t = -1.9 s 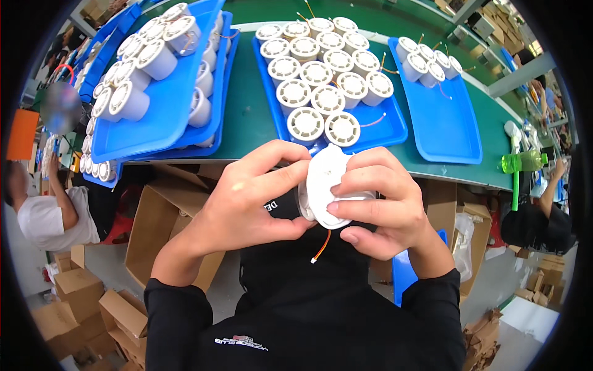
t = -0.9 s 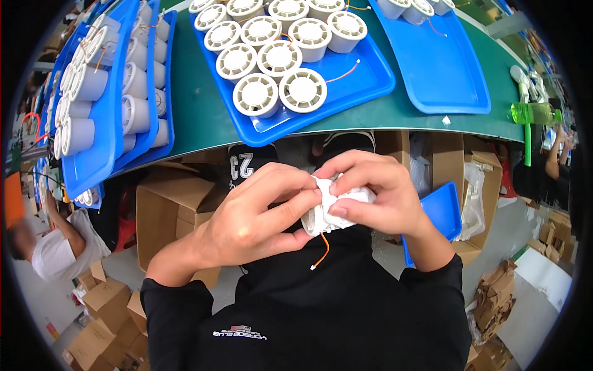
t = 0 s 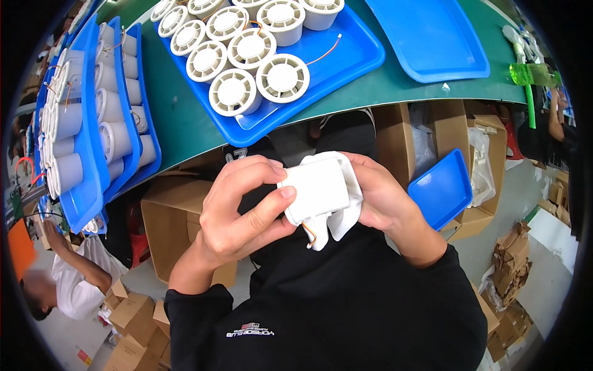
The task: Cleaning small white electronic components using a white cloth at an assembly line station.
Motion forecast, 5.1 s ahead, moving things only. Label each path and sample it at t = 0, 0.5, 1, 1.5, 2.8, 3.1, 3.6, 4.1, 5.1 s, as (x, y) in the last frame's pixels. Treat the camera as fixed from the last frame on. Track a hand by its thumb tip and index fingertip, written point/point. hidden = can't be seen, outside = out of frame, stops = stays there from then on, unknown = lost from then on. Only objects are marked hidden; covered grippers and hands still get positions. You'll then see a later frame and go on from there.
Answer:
white cleaning cloth: (345, 209) (345, 201) (412, 135) (400, 147) (433, 141) (443, 146) (443, 137) (440, 139) (373, 153)
white cylindrical component with wire: (317, 189) (303, 175) (309, 175) (295, 145) (410, 29) (488, 25) (486, 39) outside outside
left hand: (290, 212)/(292, 189) (276, 197)/(284, 189) (296, 219)/(282, 163) (249, 167)/(298, 151) (388, 36)/(400, 36) (462, 26)/(494, 32) (484, 52)/(507, 70) outside (49, 210)/(42, 204)
right hand: (332, 159)/(310, 161) (342, 160)/(318, 160) (439, 123)/(413, 98) (429, 140)/(415, 118) (454, 145)/(454, 131) (456, 149)/(459, 140) (453, 140)/(455, 133) (449, 139)/(450, 133) (387, 143)/(386, 131)

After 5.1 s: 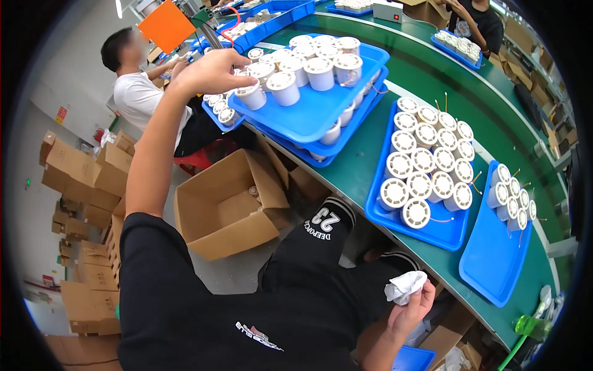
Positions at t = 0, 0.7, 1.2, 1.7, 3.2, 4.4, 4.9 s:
white cleaning cloth: (405, 287) (378, 258) (354, 233) (385, 267) (450, 275) (432, 276) (426, 283)
white cylindrical component with wire: (250, 95) (228, 88) (341, 233) (392, 231) (393, 216) (348, 206) (315, 227)
left hand: (255, 77)/(248, 64) (226, 99)/(230, 72) (329, 236)/(358, 213) (374, 244)/(385, 205) (362, 201)/(393, 226) (358, 230)/(363, 229) (331, 207)/(328, 250)
right hand: (417, 288)/(422, 283) (388, 264)/(395, 255) (361, 240)/(362, 226) (399, 258)/(395, 238) (458, 275)/(462, 271) (440, 276)/(444, 273) (436, 284)/(441, 278)

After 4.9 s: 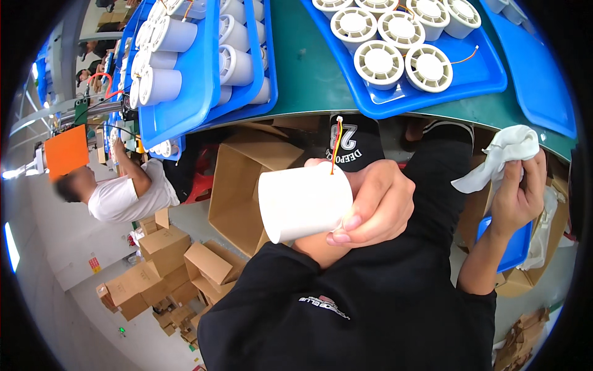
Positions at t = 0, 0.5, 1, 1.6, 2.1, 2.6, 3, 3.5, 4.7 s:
white cleaning cloth: (500, 156) (521, 170) (517, 206) (517, 197) (455, 182) (427, 192) (456, 127) (504, 134) (542, 143)
white cylindrical component with wire: (305, 201) (390, 240) hidden hidden hidden hidden hidden hidden hidden
white cylindrical component with wire: (160, 85) (160, 85) (160, 85) (160, 86) (159, 87) (129, 83) (418, 122) (457, 104) (424, 60)
left hand: (304, 158)/(340, 227) (335, 212)/(454, 210) unknown
right hand: (512, 152)/(515, 141) (526, 171)/(528, 161) (521, 206)/(525, 203) (522, 197)/(522, 186) (470, 173)/(463, 167) (436, 188)/(435, 179) (446, 147)/(471, 127) (484, 136)/(491, 113) (559, 155)/(552, 123)

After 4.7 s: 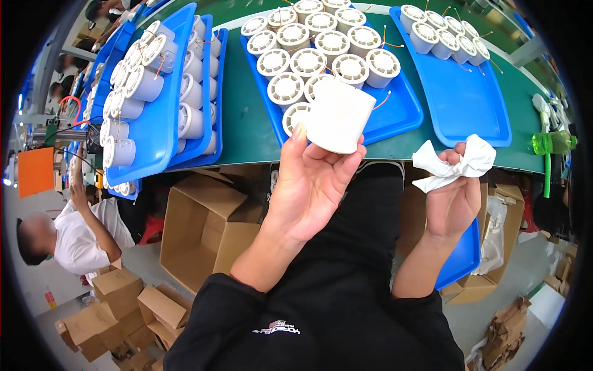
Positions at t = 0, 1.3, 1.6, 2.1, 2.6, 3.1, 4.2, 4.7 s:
white cleaning cloth: (456, 162) (447, 180) (424, 183) (393, 141) (453, 148) (445, 152) (382, 79) (422, 107)
white cylindrical component with wire: (338, 116) (376, 139) (381, 144) (360, 140) (367, 140) (357, 135) (351, 147) (349, 140)
left hand: (286, 124)/(345, 125) (375, 181)/(344, 125) (379, 184)/(353, 132) (366, 173)/(346, 128) (371, 176)/(334, 132) (357, 172)/(318, 129) (350, 175)/(317, 149) (344, 171)/(308, 135)
right hand: (477, 167)/(466, 143) (443, 191)/(458, 168) (407, 188)/(432, 176) (388, 150)/(405, 141) (447, 157)/(457, 149) (443, 159)/(450, 151) (388, 106)/(394, 98) (425, 113)/(433, 110)

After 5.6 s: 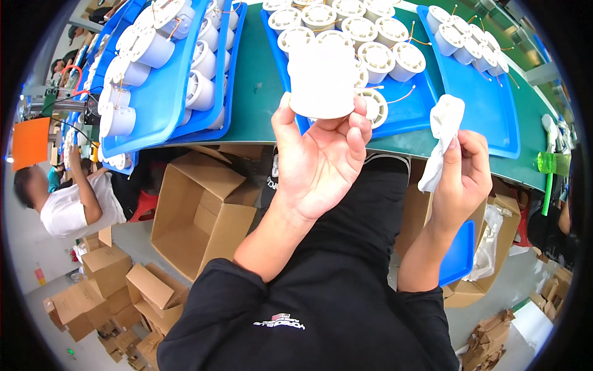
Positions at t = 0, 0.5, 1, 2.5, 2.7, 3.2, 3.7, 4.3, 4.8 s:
white cleaning cloth: (443, 130) (441, 137) (471, 176) (390, 171) (375, 169) (366, 155) (333, 200) (357, 233) (379, 206)
white cylindrical component with wire: (322, 80) (315, 87) (429, 96) (392, 98) stops
white cylindrical component with wire: (118, 121) (118, 121) (118, 121) (118, 121) (120, 121) (107, 124) (323, 230) (339, 180) (370, 161)
left hand: (289, 95)/(353, 90) (290, 101)/(363, 92) (424, 104)/(430, 68) (92, 109)/(83, 98) (120, 118)/(106, 107) (115, 148)/(94, 107) (304, 230)/(324, 190) (330, 206)/(316, 163) (364, 201)/(341, 144)
right hand: (450, 137)/(454, 132) (448, 142)/(453, 139) (475, 180)/(478, 175) (400, 173)/(401, 168) (384, 169)/(384, 162) (376, 163)/(378, 154) (341, 205)/(341, 195) (362, 177)/(338, 157) (398, 188)/(377, 151)

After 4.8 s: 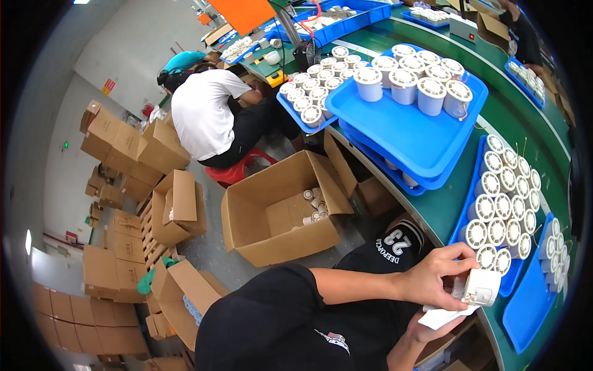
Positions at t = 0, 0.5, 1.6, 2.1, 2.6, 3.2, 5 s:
white cleaning cloth: (443, 317) (449, 297) (509, 304) (499, 296) (497, 288) (498, 303) hidden
white cylindrical component with wire: (480, 287) (467, 270) (469, 239) (467, 234) (465, 234) (479, 233) (514, 281)
left hand: (459, 305)/(480, 268) (450, 293)/(465, 256) (454, 238)/(462, 229) (448, 221)/(471, 246) (449, 227)/(476, 255) (460, 215)/(481, 250) (505, 266)/(505, 283)
right hand: (464, 314)/(469, 285) (468, 300)/(471, 266) (517, 318)/(526, 289) (498, 299)/(513, 279) (487, 291)/(507, 286) (490, 303)/(504, 298) unknown

